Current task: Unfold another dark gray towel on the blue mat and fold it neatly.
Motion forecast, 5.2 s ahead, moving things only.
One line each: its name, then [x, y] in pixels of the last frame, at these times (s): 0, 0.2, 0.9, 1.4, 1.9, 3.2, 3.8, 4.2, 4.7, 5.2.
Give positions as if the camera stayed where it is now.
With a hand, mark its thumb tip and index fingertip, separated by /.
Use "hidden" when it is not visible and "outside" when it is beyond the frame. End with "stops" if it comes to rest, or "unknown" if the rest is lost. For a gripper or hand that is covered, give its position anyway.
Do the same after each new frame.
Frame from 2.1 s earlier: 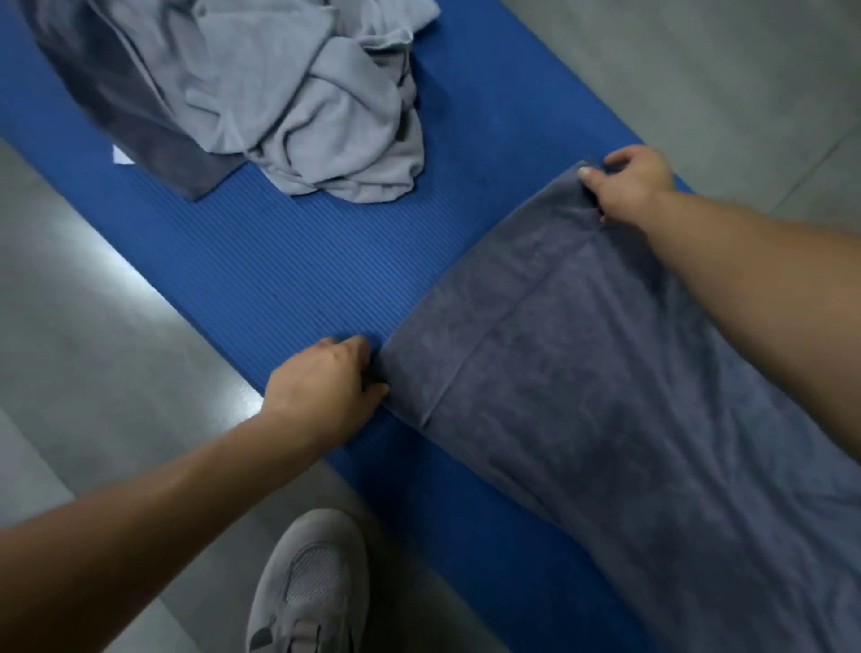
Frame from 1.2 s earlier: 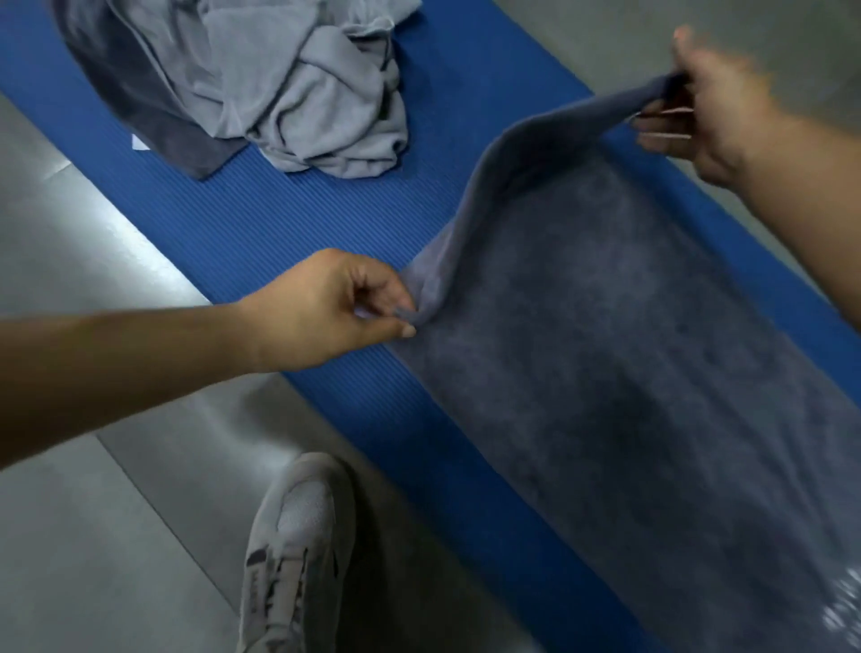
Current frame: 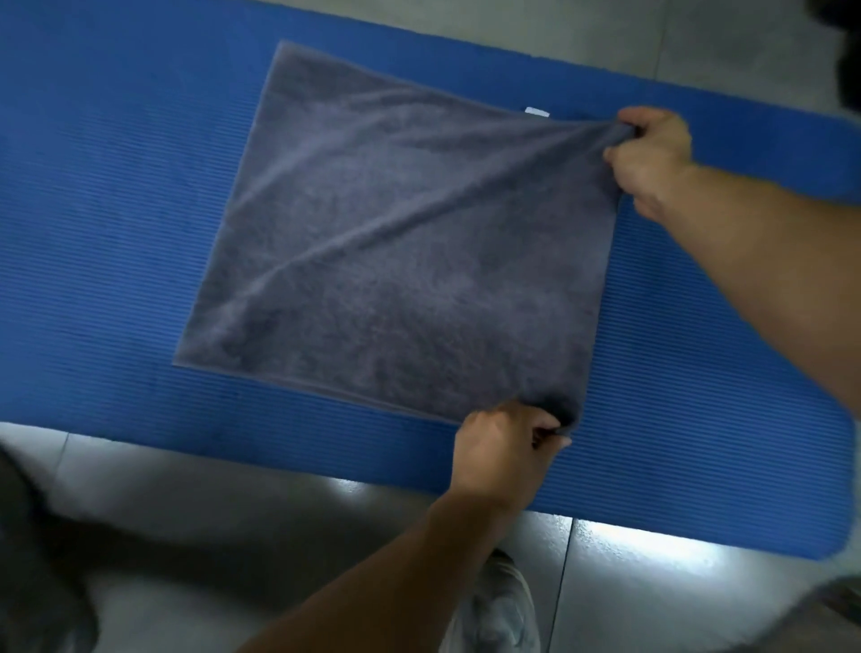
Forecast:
dark gray towel with white logo: [410, 242] [412, 248] [398, 279] [367, 256] [194, 212] [330, 237] [335, 242] [261, 236] [200, 185] [253, 196]
left hand: [570, 429]/[552, 431] [571, 442]/[546, 438] [213, 344]/[181, 358] [195, 349]/[189, 358] outside [343, 369]/[349, 372] [220, 342]/[208, 361] [147, 341]/[144, 356] [174, 334]/[166, 340] [248, 322]/[233, 301]
right hand: [611, 147]/[621, 114] [601, 165]/[611, 138] [319, 88]/[314, 73] [264, 41]/[280, 50] outside [447, 101]/[438, 97] [319, 91]/[312, 82] [243, 63]/[245, 63] [230, 12]/[234, 20] [291, 104]/[297, 76]

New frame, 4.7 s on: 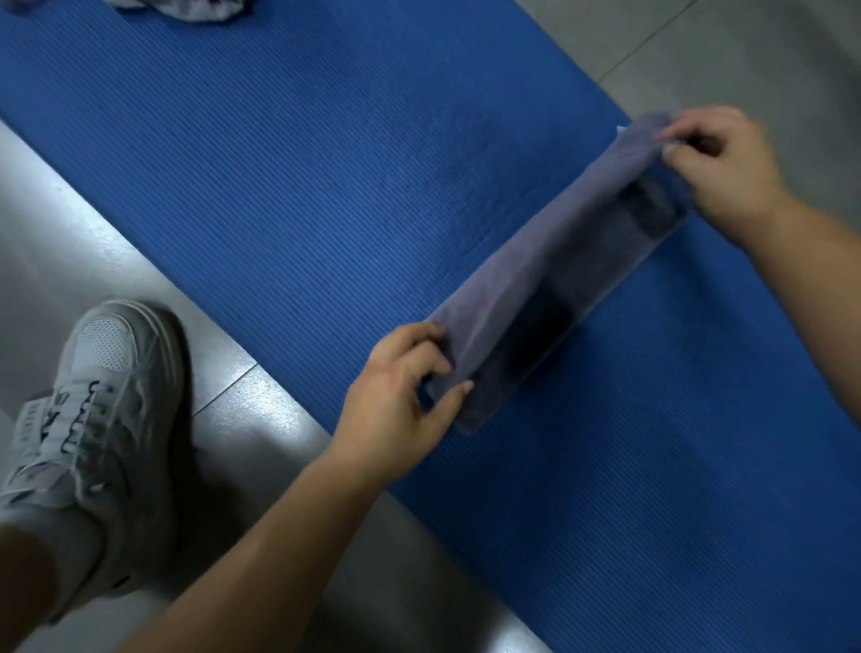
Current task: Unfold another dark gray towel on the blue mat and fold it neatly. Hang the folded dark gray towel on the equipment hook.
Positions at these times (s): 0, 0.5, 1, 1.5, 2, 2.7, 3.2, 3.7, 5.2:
dark gray towel with white logo: [558, 269] [559, 284] [552, 286] [565, 281] [577, 292] hidden hidden hidden hidden
left hand: [466, 381]/[446, 377] [501, 392]/[485, 356] [507, 387]/[461, 326] [510, 332]/[478, 304] [590, 268]/[565, 264] unknown
right hand: [663, 151]/[646, 148] [628, 227]/[636, 203] [588, 216]/[617, 175] [617, 259]/[630, 238] [586, 323]/[599, 296] unknown

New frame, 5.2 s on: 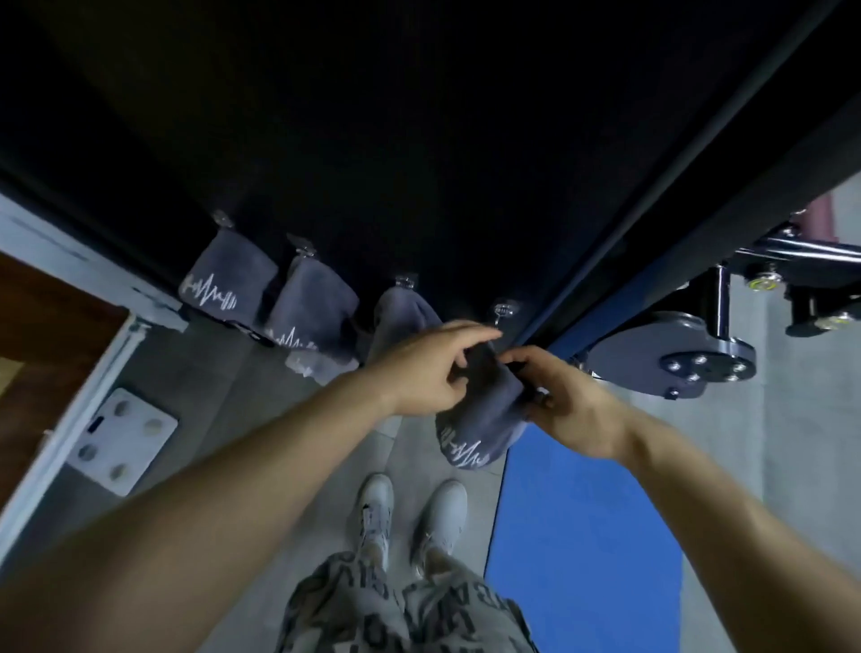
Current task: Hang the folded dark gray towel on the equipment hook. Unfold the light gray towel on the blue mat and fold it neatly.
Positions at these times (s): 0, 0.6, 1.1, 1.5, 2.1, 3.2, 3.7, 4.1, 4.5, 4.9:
dark gray towel with white logo: [482, 411] [480, 358] [490, 354] [493, 349] [496, 343] [513, 361] hidden hidden hidden hidden
left hand: [459, 378]/[498, 333] [480, 325]/[477, 335] [480, 316]/[482, 321] [480, 323]/[479, 310] [498, 343]/[484, 315] [618, 466]/[624, 439] outside outside outside outside
right hand: [534, 401]/[495, 363] [519, 348]/[512, 328] [503, 342]/[503, 328] [507, 342]/[507, 320] [508, 352]/[507, 328] [568, 597]/[602, 586] outside outside outside outside

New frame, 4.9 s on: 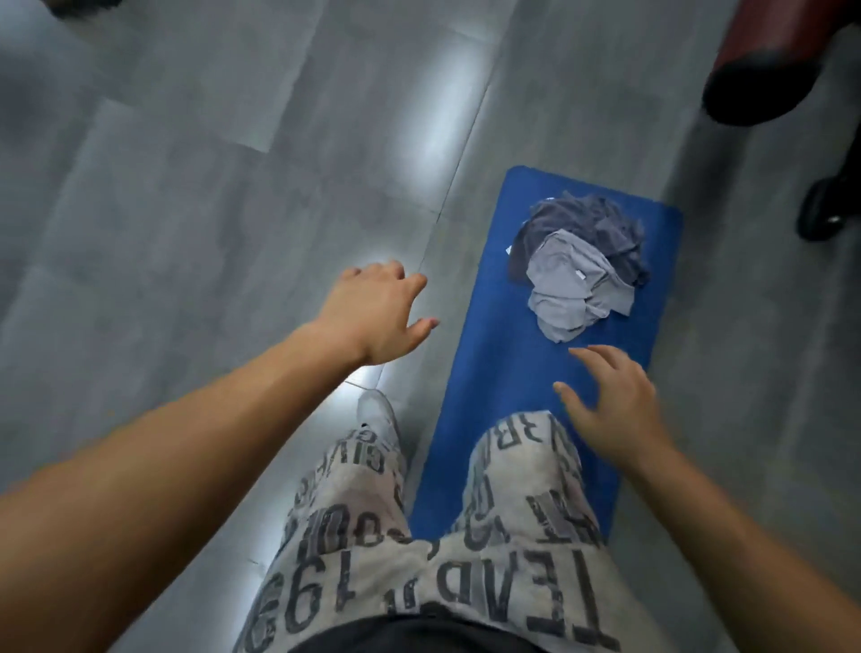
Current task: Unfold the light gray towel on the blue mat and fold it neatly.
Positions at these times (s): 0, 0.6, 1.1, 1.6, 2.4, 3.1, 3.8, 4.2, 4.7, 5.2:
light gray towel: [574, 284] [574, 284] [574, 284] [585, 287] [544, 559] [462, 570] [472, 564] [506, 571] [513, 549] [514, 518]
left hand: [434, 315]/[415, 282] [535, 197]/[536, 179] [567, 258]/[594, 245] [583, 265]/[574, 262] [555, 539]/[547, 538] [484, 534]/[478, 534] [522, 554]/[530, 543] [550, 566]/[547, 549] [522, 518]/[519, 503] [503, 461]/[498, 458]
right hand: [558, 386]/[574, 355] [559, 290]/[580, 286] [555, 279]/[582, 291] [584, 288]/[584, 304] [539, 571]/[534, 592] [498, 580]/[500, 579] [525, 552]/[525, 550] [572, 577]/[570, 578] [604, 568]/[600, 566] [633, 545]/[628, 546]

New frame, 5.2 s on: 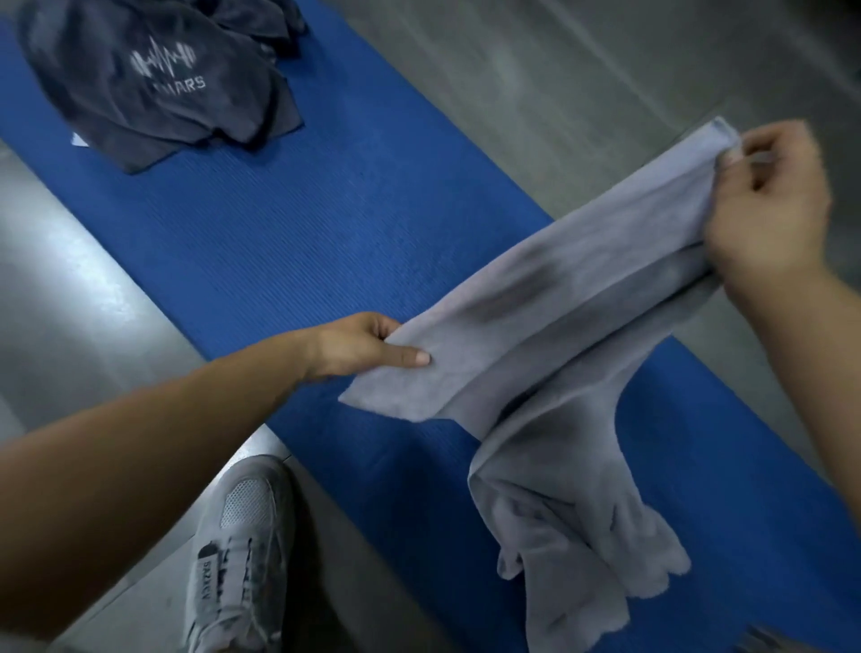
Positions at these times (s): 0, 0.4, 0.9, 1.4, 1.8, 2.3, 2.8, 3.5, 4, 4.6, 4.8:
light gray towel: [558, 397] [520, 413] [477, 373] [412, 314] [425, 330] [439, 326] [475, 323] [523, 360] [638, 457] [625, 463] [625, 419]
left hand: [430, 360]/[422, 370] [374, 369]/[348, 373] [294, 318]/[289, 313] [237, 247]/[202, 226] [407, 335]/[410, 342] [494, 357]/[483, 333] [572, 355]/[566, 350] [587, 331]/[605, 325] [765, 496]/[737, 479] [781, 431]/[774, 409] [723, 495]/[714, 469]
right hand: [735, 141]/[736, 150] [551, 265]/[556, 264] [538, 221]/[536, 222] [427, 155]/[438, 136] [452, 321]/[453, 321] [463, 397]/[466, 400] [580, 375]/[589, 378] [690, 477]/[695, 497] [729, 592]/[725, 608] outside [784, 577]/[773, 594]

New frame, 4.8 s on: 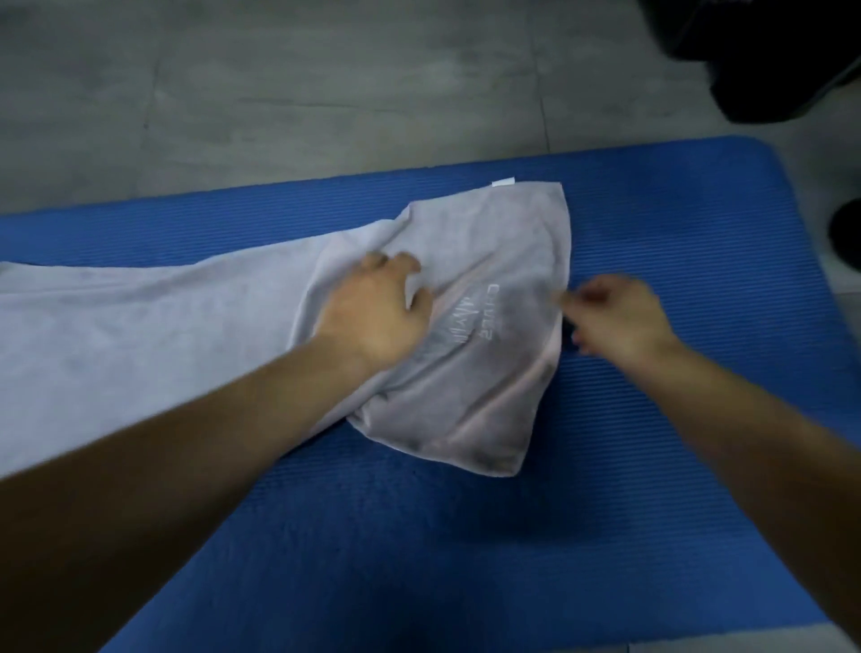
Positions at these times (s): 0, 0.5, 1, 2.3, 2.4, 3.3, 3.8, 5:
light gray towel: [256, 330] [254, 366] [279, 397] [84, 445] [81, 444] outside [216, 422] [334, 427]
left hand: [422, 286]/[414, 266] [426, 383]/[414, 339] [415, 414]/[396, 343] outside outside outside [171, 605]/[186, 575] [402, 541]/[402, 534]
right hand: [549, 290]/[568, 309] [610, 384]/[606, 404] [645, 441]/[670, 423] outside outside outside [136, 183]/[111, 179] [479, 262]/[474, 252]

